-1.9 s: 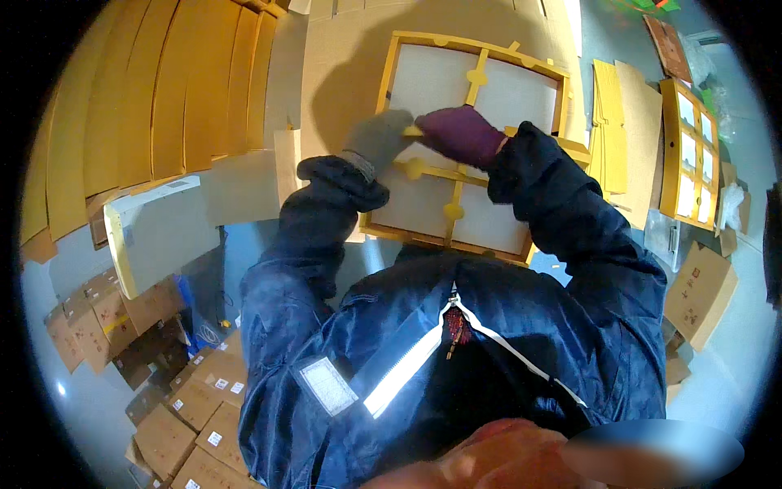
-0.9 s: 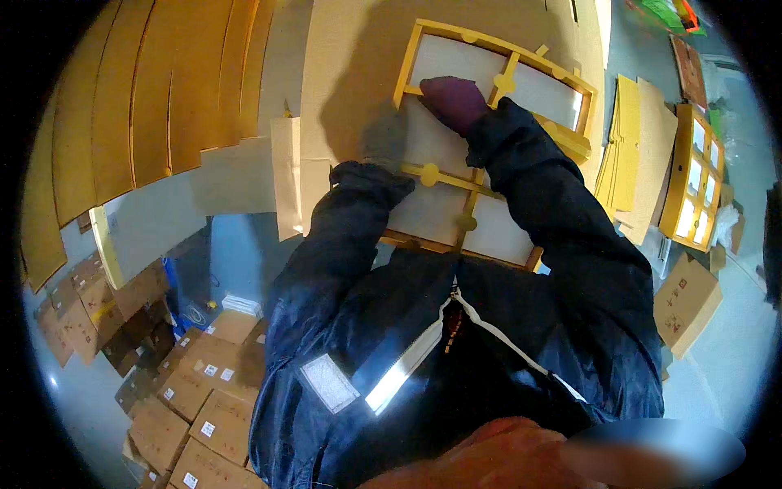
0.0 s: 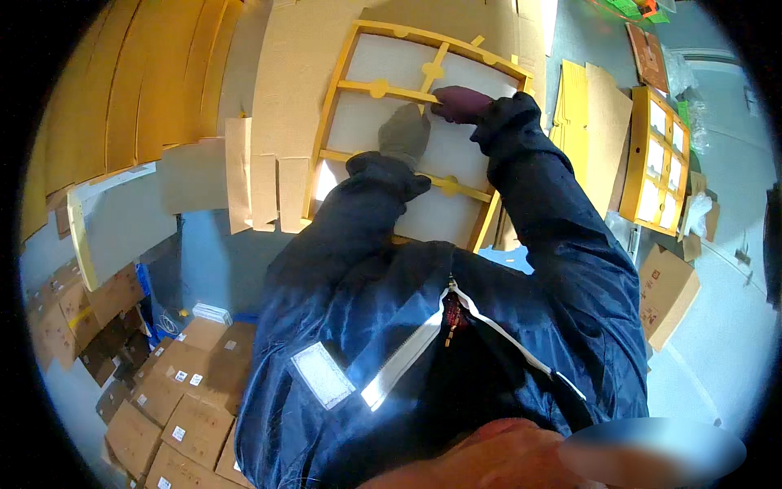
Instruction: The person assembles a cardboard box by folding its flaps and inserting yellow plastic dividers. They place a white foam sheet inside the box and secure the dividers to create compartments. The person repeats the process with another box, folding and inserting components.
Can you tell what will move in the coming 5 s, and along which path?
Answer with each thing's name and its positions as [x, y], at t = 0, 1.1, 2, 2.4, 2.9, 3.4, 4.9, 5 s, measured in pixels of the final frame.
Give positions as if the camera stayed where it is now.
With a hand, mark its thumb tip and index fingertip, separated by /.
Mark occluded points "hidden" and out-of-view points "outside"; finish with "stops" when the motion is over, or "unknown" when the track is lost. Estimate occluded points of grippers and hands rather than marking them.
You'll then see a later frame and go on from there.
yellow divider strip with round tabs: [424, 98] [417, 105] [397, 114] stops
left hand: [425, 116]/[414, 113] [484, 140]/[490, 124] [476, 135]/[473, 125] [475, 133]/[473, 126] [336, 114]/[322, 94] [313, 125]/[304, 115] [393, 207]/[375, 207] [393, 206]/[376, 205]
right hand: [431, 106]/[438, 106] [480, 157]/[509, 130] [486, 152]/[491, 137] [476, 158]/[491, 134] [470, 134]/[494, 105] [418, 131]/[423, 96] [380, 152]/[399, 132] [378, 151]/[398, 132]

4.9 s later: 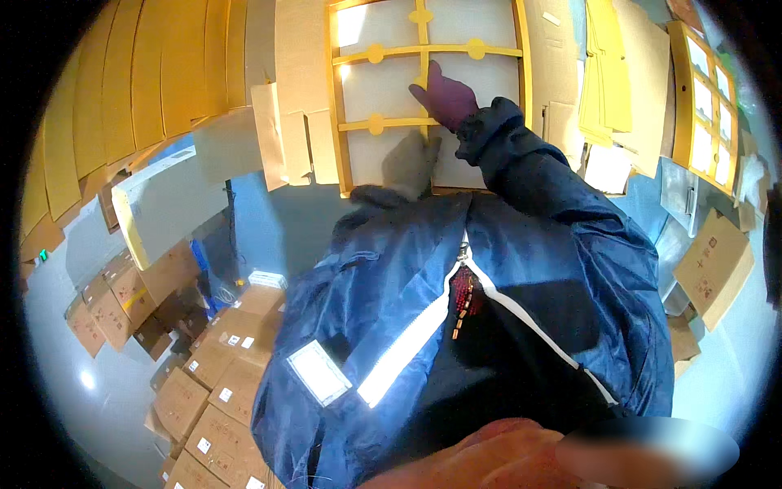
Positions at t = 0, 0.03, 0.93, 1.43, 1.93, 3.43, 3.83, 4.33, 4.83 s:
yellow divider strip with round tabs: [424, 48] [424, 48] [425, 46] outside hidden hidden hidden hidden hidden
yellow box with white foam and dividers: [425, 86] [425, 86] [424, 81] outside [707, 107] [711, 86] stops
foldable brown and yellow cardboard box blank: [422, 67] [422, 67] [422, 67] [422, 67] [422, 67] [404, 30] [433, 17] [421, 12] [414, 16]
left hand: [433, 146]/[416, 148] [433, 145]/[416, 146] [349, 144]/[336, 126] [441, 37]/[434, 26] [563, 47]/[541, 1] [268, 64]/[267, 70] [287, 36]/[268, 42] [246, 24]/[254, 16] [285, 21]/[288, 14]
right hand: [412, 91]/[431, 71] [410, 90]/[430, 72] [506, 165]/[523, 133] [660, 131]/[649, 112] [724, 157]/[722, 151] [564, 7]/[563, 3] [628, 30]/[626, 20] [647, 31]/[651, 12] [552, 17]/[550, 1]

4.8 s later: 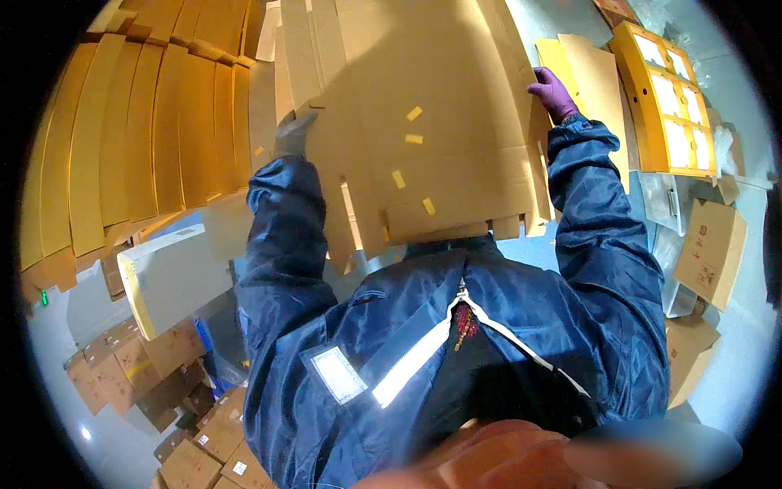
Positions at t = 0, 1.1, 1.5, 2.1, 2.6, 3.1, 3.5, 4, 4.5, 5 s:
foldable brown and yellow cardboard box blank: [418, 104] [421, 107] [419, 112] [418, 112] [420, 98] [428, 104] [428, 113] [423, 110] [423, 112] [441, 112]
left hand: [313, 112]/[312, 104] [316, 119]/[321, 120] [313, 131]/[319, 132] [311, 127]/[309, 125] [314, 96]/[314, 93] [336, 98]/[338, 88] [322, 111]/[333, 105] [331, 106]/[345, 105] [349, 117]/[322, 110] [347, 134]/[345, 134]
right hand: [530, 86]/[525, 71] [523, 75]/[518, 64] [524, 78]/[519, 68] [525, 72]/[525, 62] [530, 58]/[528, 52] [521, 67]/[513, 65] [543, 72]/[537, 76] [526, 69]/[520, 76] [511, 85]/[533, 78] [526, 94]/[534, 99]

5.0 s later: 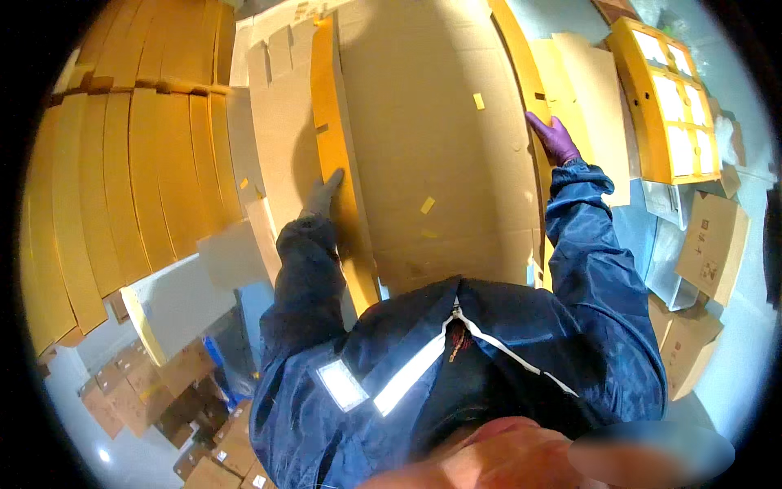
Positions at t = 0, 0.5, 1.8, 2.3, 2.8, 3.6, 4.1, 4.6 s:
foldable brown and yellow cardboard box blank: [434, 137] [440, 43] [412, 132] [407, 134] [396, 103] [398, 118] [414, 151] [404, 142]
left hand: [337, 165]/[335, 163] [226, 110]/[222, 92] [322, 186]/[317, 172] [333, 232]/[348, 219] [389, 190]/[380, 182] [449, 189]/[446, 179] [456, 197]/[443, 188] [457, 191]/[446, 183]
right hand: [524, 110]/[532, 113] [647, 43]/[633, 16] [526, 140]/[524, 119] [530, 183]/[509, 176] [456, 173]/[470, 165] [455, 183]/[451, 168] [484, 246]/[463, 222] [455, 240]/[440, 223]

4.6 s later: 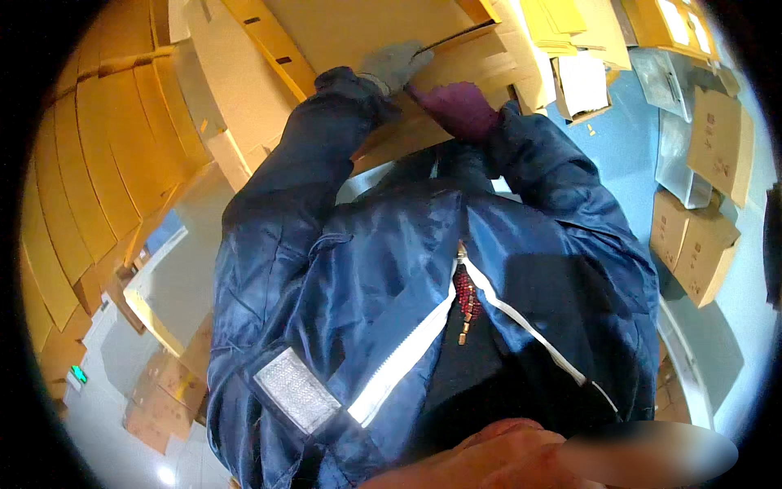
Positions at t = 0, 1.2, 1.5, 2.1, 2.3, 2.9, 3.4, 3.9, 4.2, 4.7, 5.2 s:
foldable brown and yellow cardboard box blank: [360, 18] [351, 12] [350, 1] outside [360, 1] [349, 12] [344, 23] [327, 18] [291, 33] [327, 47] [350, 28]
left hand: [431, 57]/[418, 55] [429, 55]/[414, 55] [429, 59]/[420, 52] [424, 58]/[426, 54] [433, 64]/[442, 66] [363, 107]/[364, 89] [336, 115]/[339, 111] [342, 138]/[340, 129] [360, 122]/[350, 89] [382, 84]/[370, 62] [277, 98]/[264, 87]
right hand: [439, 111]/[419, 94] [390, 140]/[384, 128] [450, 113]/[449, 107] [458, 109]/[454, 108] [448, 72]/[443, 72] [417, 48]/[412, 31] [448, 54]/[444, 54] [456, 29]/[448, 29] outside [426, 26]/[420, 23] [442, 70]/[443, 59]

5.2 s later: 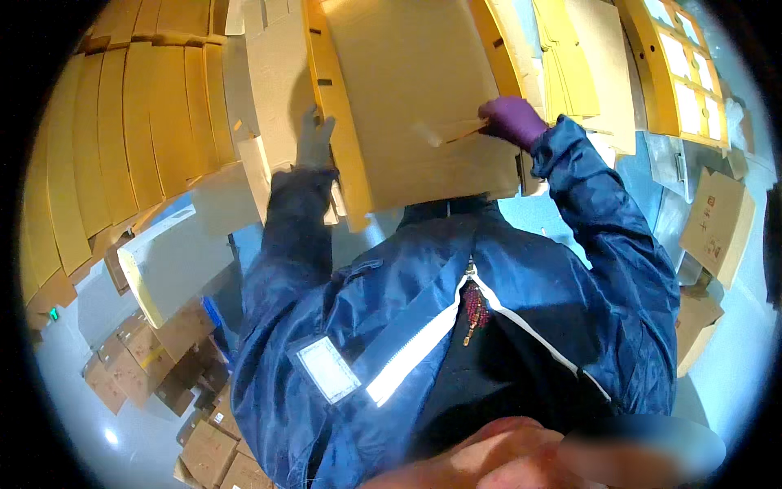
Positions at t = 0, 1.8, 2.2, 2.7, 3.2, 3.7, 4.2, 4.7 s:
foldable brown and yellow cardboard box blank: [409, 73] [386, 56] [392, 66] [391, 61] [395, 57] [401, 53] [402, 50] [410, 53]
left hand: [326, 122]/[316, 108] [404, 119]/[396, 116] [439, 137]/[437, 125] [440, 128]/[430, 122] [447, 117]/[445, 108] [455, 107]/[448, 99] [453, 111]/[455, 98] [460, 116]/[465, 109]
right hand: [484, 132]/[486, 121] [452, 108]/[463, 100] [466, 124]/[464, 110] [463, 188]/[452, 162] [449, 174]/[436, 157] [484, 223]/[470, 202] [422, 186]/[422, 181] [508, 153]/[506, 152]

